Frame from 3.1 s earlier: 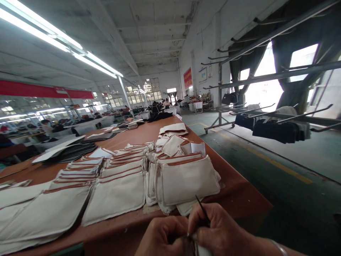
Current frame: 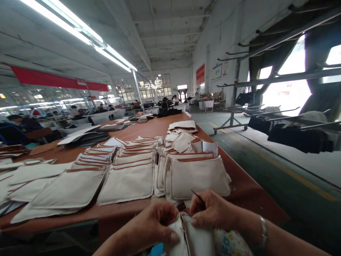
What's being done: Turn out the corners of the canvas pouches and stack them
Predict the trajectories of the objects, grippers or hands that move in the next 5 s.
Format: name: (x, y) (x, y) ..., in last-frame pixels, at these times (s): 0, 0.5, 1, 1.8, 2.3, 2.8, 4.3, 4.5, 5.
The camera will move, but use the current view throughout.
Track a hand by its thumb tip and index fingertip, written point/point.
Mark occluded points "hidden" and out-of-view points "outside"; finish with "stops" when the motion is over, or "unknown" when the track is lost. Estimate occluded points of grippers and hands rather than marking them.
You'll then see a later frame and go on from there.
thin dark pointed tool: (199, 198) (204, 205) (205, 207) (212, 212) (202, 146) (199, 121) (196, 167) (198, 188) (200, 199)
cream canvas pouch with brown trim: (188, 238) (204, 240) (202, 238) (207, 229) (188, 147) (180, 115) (186, 124) stops
cream canvas pouch with brown trim: (198, 176) (198, 176) (198, 176) (198, 176) (198, 176) (198, 176) hidden (197, 229) (192, 236)
left hand: (179, 245)/(178, 230) (199, 239)/(196, 245) (196, 234)/(191, 241) unknown
right hand: (193, 230)/(194, 220) (198, 239)/(198, 226) (206, 232)/(204, 231) (207, 246)/(216, 248) unknown

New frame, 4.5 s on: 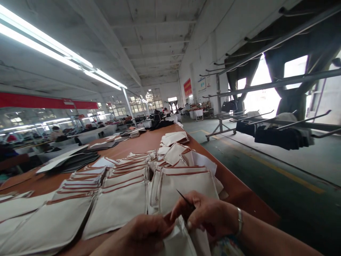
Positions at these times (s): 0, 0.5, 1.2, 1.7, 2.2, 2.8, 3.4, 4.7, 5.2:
thin dark pointed tool: (185, 199) (188, 210) (188, 209) (187, 214) (186, 217) (188, 214) (196, 218) hidden (196, 223)
cream canvas pouch with brown trim: (184, 240) (182, 252) (186, 254) outside outside outside (186, 255) outside (183, 248)
left hand: (169, 247)/(171, 250) (182, 240)/(178, 249) (183, 248)/(177, 252) (183, 253)/(179, 254) (177, 254)/outside (181, 249)/(182, 255) (175, 224)/(183, 247) (195, 243)/outside unknown
right hand: (189, 236)/(172, 222) (185, 246)/(185, 236) (185, 246)/(186, 234) (192, 247)/(187, 245) (194, 247)/(188, 246) (195, 246)/(188, 243) (195, 246)/(195, 244) outside outside

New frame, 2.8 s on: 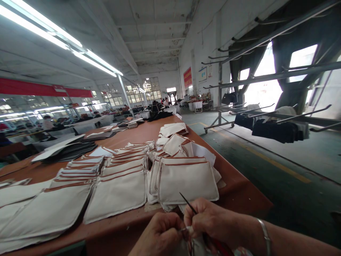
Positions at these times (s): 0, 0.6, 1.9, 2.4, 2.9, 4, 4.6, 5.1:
thin dark pointed tool: (189, 204) (198, 209) hidden (199, 214) (209, 194) (204, 198) (205, 214) (204, 210)
cream canvas pouch with brown trim: (190, 244) (187, 244) (190, 246) (187, 238) (189, 243) (196, 238) (199, 238) (196, 236)
left hand: (182, 238)/(183, 244) (176, 215)/(184, 237) (197, 234)/(183, 249) unknown
right hand: (197, 236)/(189, 232) (197, 236)/(197, 234) (203, 254)/(199, 250) (195, 251)/(202, 248) (201, 215)/(203, 214) (197, 226)/(187, 215) (198, 245)/(203, 242) (198, 248)/(200, 244)

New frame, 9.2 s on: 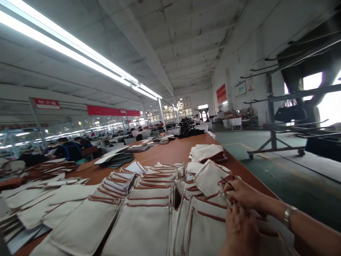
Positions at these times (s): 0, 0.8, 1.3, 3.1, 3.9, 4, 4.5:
thin dark pointed tool: (228, 183) (223, 197) outside hidden outside outside outside
cream canvas pouch with brown trim: (218, 235) outside outside hidden hidden hidden hidden
left hand: (261, 226)/(253, 213) outside unknown
right hand: (229, 196)/(226, 198) (220, 216)/(218, 213) outside unknown

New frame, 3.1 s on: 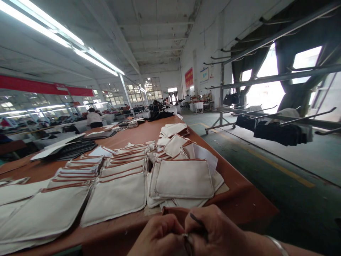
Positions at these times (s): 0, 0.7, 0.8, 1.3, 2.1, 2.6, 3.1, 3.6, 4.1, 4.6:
thin dark pointed tool: (199, 222) (196, 220) (199, 224) (198, 195) (199, 202) (203, 224) (206, 220) (207, 210) stops
cream canvas pouch with brown trim: (186, 240) (195, 249) (189, 247) (188, 255) (179, 254) outside (196, 248) (201, 250) (203, 254) outside
left hand: (183, 238)/(180, 243) (193, 245)/outside unknown
right hand: (192, 239)/(198, 243) (193, 253)/(202, 249) outside/(200, 253) (195, 223)/(191, 213) (200, 222)/(198, 216) outside outside/(203, 247) (204, 247)/(203, 243) outside/(202, 248) (207, 255)/(202, 248)

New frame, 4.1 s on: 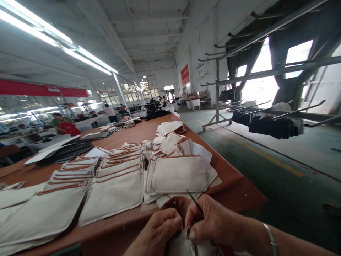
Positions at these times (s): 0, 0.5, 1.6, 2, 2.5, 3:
thin dark pointed tool: (196, 203) (194, 204) (195, 214) (194, 212) (199, 217) hidden
cream canvas pouch with brown trim: (186, 240) (191, 245) (186, 247) (188, 250) (183, 245) (182, 251)
left hand: (182, 217)/(175, 234) (177, 232)/(180, 238) (175, 234)/(178, 245) (182, 243)/(184, 243) (182, 228)/(176, 252) (190, 237)/(174, 255)
right hand: (191, 243)/(188, 236) (193, 243)/(189, 236) (195, 253)/(193, 250) (194, 255)/(191, 251) (193, 242)/(196, 242) outside/(192, 254)

